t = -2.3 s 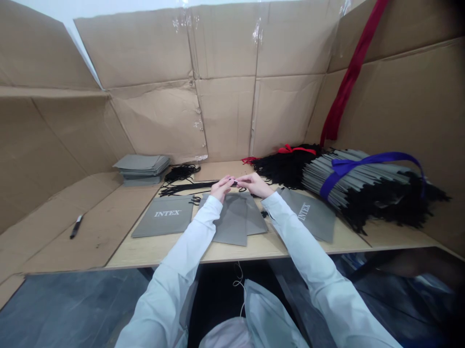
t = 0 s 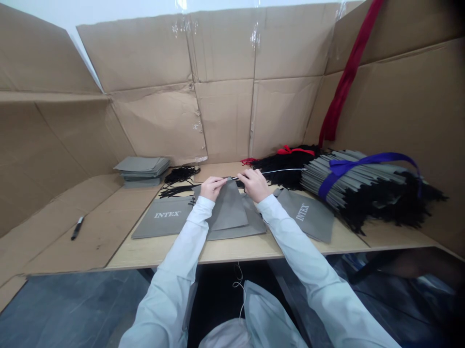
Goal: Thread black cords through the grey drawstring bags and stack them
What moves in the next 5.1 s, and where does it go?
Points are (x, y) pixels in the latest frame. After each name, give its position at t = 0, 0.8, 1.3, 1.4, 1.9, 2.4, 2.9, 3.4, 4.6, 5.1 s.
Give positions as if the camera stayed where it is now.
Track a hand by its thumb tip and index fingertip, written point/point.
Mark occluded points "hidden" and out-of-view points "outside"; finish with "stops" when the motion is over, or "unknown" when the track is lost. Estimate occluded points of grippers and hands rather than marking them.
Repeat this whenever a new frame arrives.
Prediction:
grey INTEX drawstring bag: (229, 207) (232, 217) (232, 215) (232, 215) (228, 215) (229, 218) (235, 224) (247, 225) (238, 202) (239, 200)
thin metal threading rod: (251, 175) (257, 179) (259, 186) (259, 184) (247, 177) (251, 183) (240, 185) (242, 183) hidden hidden
black cord: (243, 188) hidden hidden hidden (250, 195) (250, 195) (250, 195) (240, 185) (211, 185) (209, 183)
left hand: (224, 183)/(229, 181) (231, 189)/(230, 190) (234, 194)/(234, 194) (233, 192)/(233, 192) (227, 187)/(226, 190) (234, 196)/(233, 198) (236, 194)/(238, 193) (237, 199)/(243, 192) (211, 183)/(210, 184) (215, 183)/(211, 183)
right hand: (245, 180)/(237, 177) (240, 188)/(237, 188) (239, 192)/(235, 191) (241, 186)/(239, 185) (282, 162)/(282, 160) (281, 163)/(280, 162) (257, 168)/(253, 170) (247, 172)/(250, 177) (252, 175)/(255, 173) (253, 176)/(256, 174)

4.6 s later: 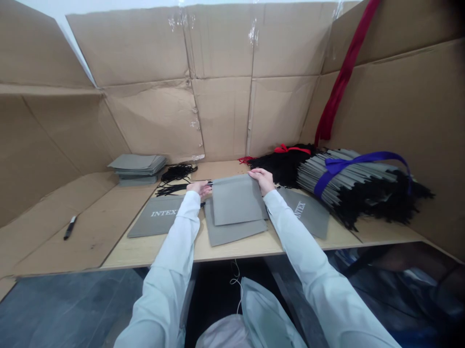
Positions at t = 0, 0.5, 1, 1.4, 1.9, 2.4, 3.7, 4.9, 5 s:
left hand: (209, 182)/(207, 183) (213, 182)/(208, 181) (213, 181)/(209, 178) (215, 177)/(213, 180) (213, 179)/(215, 178) unknown

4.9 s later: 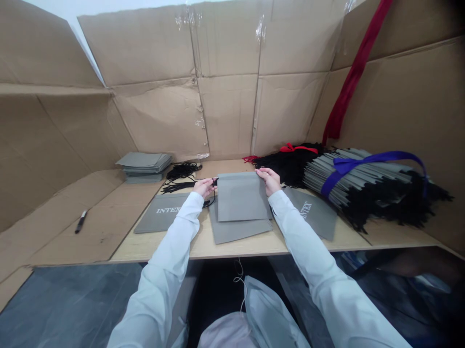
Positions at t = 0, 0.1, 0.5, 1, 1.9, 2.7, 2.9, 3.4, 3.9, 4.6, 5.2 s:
grey INTEX drawstring bag: (242, 196) (242, 196) (242, 197) (243, 198) (243, 200) (228, 198) (217, 199) (215, 196) (205, 184) (226, 211) (226, 211)
thin metal threading rod: hidden hidden hidden hidden (260, 176) (260, 171) (267, 169) (276, 166) stops
black cord: (214, 187) (214, 186) (214, 187) (214, 188) (215, 191) (197, 199) (191, 187) (187, 185) (179, 172) (250, 197) (244, 196)
left hand: (214, 181)/(215, 179) (213, 182)/(215, 179) (211, 182)/(211, 177) (214, 184)/(213, 180) (220, 187)/(217, 184) (206, 184)/(201, 181) (198, 184)/(194, 181) (193, 183)/(189, 181) (185, 170)/(180, 169) (262, 188)/(263, 178) (235, 191)/(236, 191)
right hand: (257, 172)/(261, 170) (257, 172)/(261, 170) (256, 172)/(259, 170) (261, 169)/(272, 166) (266, 166)/(268, 171) (282, 161)/(281, 166) (292, 160)/(288, 164) (300, 163)/(295, 167) (294, 160)/(287, 164) (291, 160)/(283, 165) (289, 160)/(282, 166)

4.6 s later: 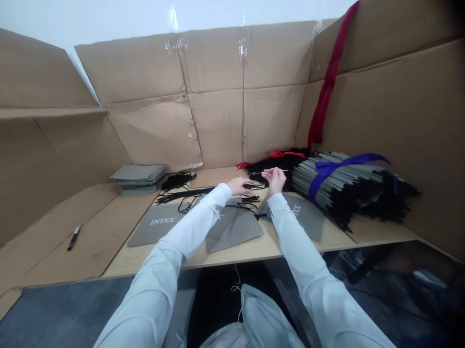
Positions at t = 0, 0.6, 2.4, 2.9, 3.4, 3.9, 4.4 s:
thin metal threading rod: (264, 173) (265, 173) (262, 175) (248, 179) stops
black cord: (243, 203) (237, 202) (217, 177) (218, 193) stops
left hand: (253, 194)/(254, 184) (229, 198)/(229, 198) (209, 163)/(208, 161) (218, 188)/(218, 186) (219, 188)/(218, 187) (220, 190)/(215, 184) (222, 192)/(220, 185)
right hand: (278, 166)/(272, 170) (276, 166)/(271, 171) (277, 167)/(271, 172) (267, 171)/(263, 175) stops

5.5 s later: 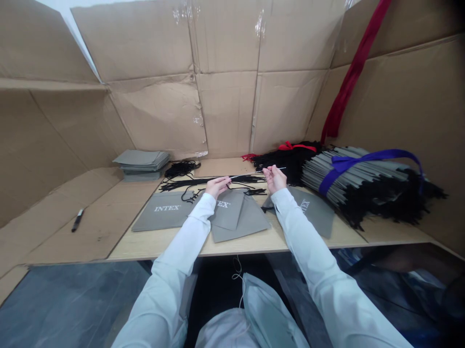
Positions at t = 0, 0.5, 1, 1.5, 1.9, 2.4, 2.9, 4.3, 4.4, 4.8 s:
grey INTEX drawstring bag: (225, 209) (225, 209) (225, 209) (225, 209) (225, 209) (219, 206) (221, 201) (219, 215) (218, 216) (218, 220)
thin metal threading rod: (256, 173) (255, 174) (246, 171) (243, 177) (247, 175) (277, 187) (273, 181) (263, 178) stops
black cord: (228, 186) (228, 187) (227, 181) (226, 182) (237, 180) (246, 195) (247, 186) (179, 197) (179, 197) (244, 197)
left hand: (230, 181)/(229, 177) (230, 180)/(230, 182) (226, 175)/(224, 180) (220, 172)/(219, 176) (230, 179)/(233, 176) (237, 196)/(239, 193) (232, 183)/(232, 183) (226, 189)/(225, 186) (227, 190)/(226, 187) (232, 193)/(231, 192)
right hand: (274, 164)/(271, 168) (275, 164)/(273, 168) (230, 173)/(231, 174) (224, 178)/(222, 182) (236, 176)/(237, 180) (254, 186)/(251, 188) (254, 179)/(250, 180) (235, 186)/(233, 185) stops

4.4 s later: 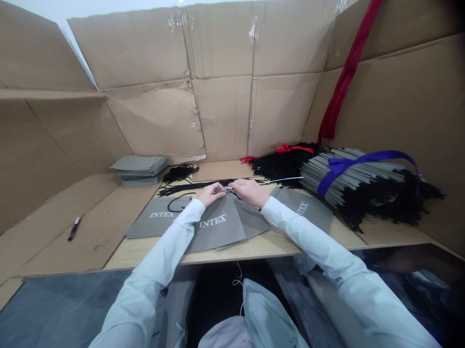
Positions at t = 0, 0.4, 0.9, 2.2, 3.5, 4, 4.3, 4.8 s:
grey INTEX drawstring bag: (217, 221) (216, 225) (222, 219) (225, 215) (240, 199) stops
thin metal threading rod: (262, 182) (262, 183) (252, 188) (244, 174) hidden hidden hidden hidden
black cord: (177, 203) (243, 201) (243, 197) (178, 200) (208, 192) (211, 186) stops
left hand: (226, 194)/(224, 191) (231, 197)/(230, 196) (234, 194)/(233, 191) (227, 186)/(228, 183) (211, 184)/(210, 184) (213, 181)/(211, 180) (211, 179)/(213, 180) (210, 180)/(211, 176)
right hand: (234, 191)/(231, 188) (236, 192)/(233, 188) (238, 195)/(235, 189) (257, 164)/(255, 168) (250, 173)/(250, 170) (252, 177)/(253, 174) (247, 181)/(246, 180) (247, 180)/(247, 180)

